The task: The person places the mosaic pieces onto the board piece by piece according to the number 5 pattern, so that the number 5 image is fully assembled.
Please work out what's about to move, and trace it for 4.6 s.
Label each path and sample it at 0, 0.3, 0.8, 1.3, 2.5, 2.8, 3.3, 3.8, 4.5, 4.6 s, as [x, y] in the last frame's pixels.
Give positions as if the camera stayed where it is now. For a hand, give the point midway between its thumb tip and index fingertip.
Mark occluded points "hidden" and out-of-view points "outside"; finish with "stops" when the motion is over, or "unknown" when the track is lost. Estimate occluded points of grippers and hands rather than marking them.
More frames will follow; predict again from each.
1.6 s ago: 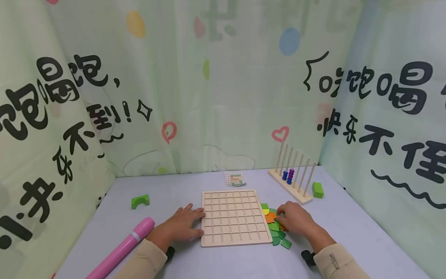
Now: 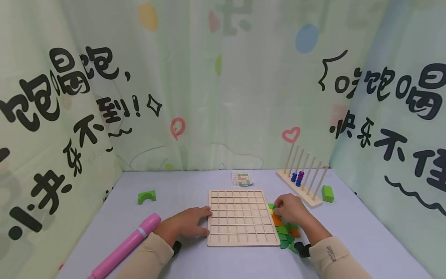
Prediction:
dark green quarter-circle tile: [275, 209] [257, 206] [234, 199] stops
right hand: [278, 208] [261, 204] [240, 195] [238, 196] [266, 202] [278, 211] [281, 220] [283, 220] [281, 211] [278, 210]

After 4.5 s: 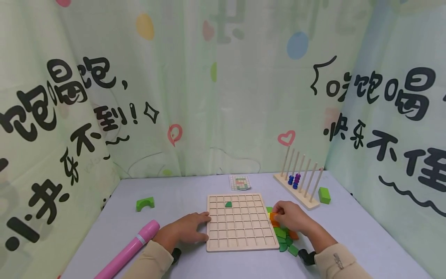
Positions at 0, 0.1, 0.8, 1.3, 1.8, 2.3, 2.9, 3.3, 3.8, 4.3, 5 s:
orange square tile: [273, 217] [271, 215] [244, 210] [232, 209] [229, 210] stops
right hand: [278, 213] [276, 212] [251, 207] [239, 207] [235, 207] [235, 207] [239, 207] [256, 208] [274, 215] [278, 220] [280, 219]

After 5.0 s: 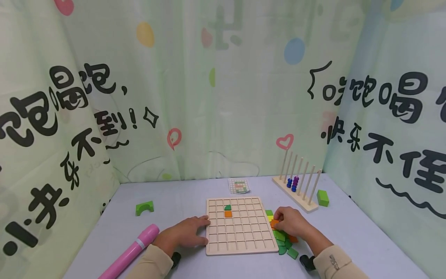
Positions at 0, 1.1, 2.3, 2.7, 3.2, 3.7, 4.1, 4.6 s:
orange square tile: [275, 223] [257, 218] [228, 220] stops
right hand: [279, 222] [262, 216] [235, 216] [235, 217] [237, 217] [258, 217] [277, 224] [278, 224]

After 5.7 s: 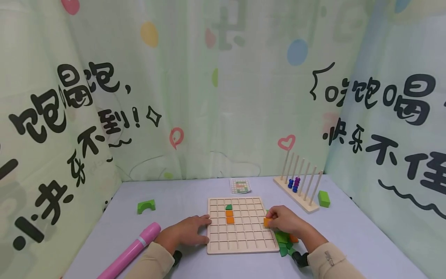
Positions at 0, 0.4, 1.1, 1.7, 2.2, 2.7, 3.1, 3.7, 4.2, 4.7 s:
orange square tile: [268, 222] [250, 221] [238, 219] stops
orange square tile: [294, 239] [294, 239] [294, 239] [294, 239] [294, 239] [294, 239] [293, 237] [295, 238] [292, 234] [272, 229]
right hand: [272, 220] [255, 218] [245, 215] [244, 216] [256, 216] [284, 223] [296, 234] [297, 235] [295, 230] [276, 226]

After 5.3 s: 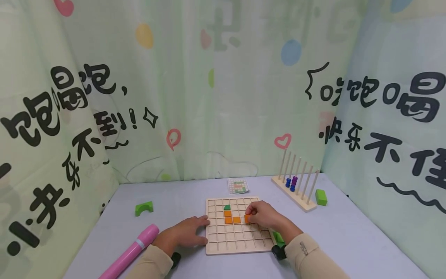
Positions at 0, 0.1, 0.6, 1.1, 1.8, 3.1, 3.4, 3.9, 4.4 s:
light green square tile: hidden hidden hidden hidden hidden [268, 211] [269, 208] [244, 206] [235, 206]
right hand: [253, 216] [252, 215] [250, 216] [249, 215] [260, 207] [274, 210] [274, 206] [249, 204] [240, 202]

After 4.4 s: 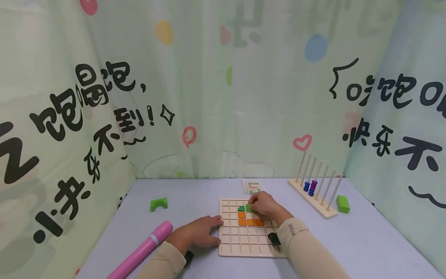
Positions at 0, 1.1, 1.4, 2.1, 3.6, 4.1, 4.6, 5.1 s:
light green square tile: [296, 243] [296, 243] [296, 243] [295, 244] [259, 208] stops
right hand: [255, 204] [275, 205] [285, 217] [302, 241] [266, 206] [263, 205] [265, 206] [285, 219]

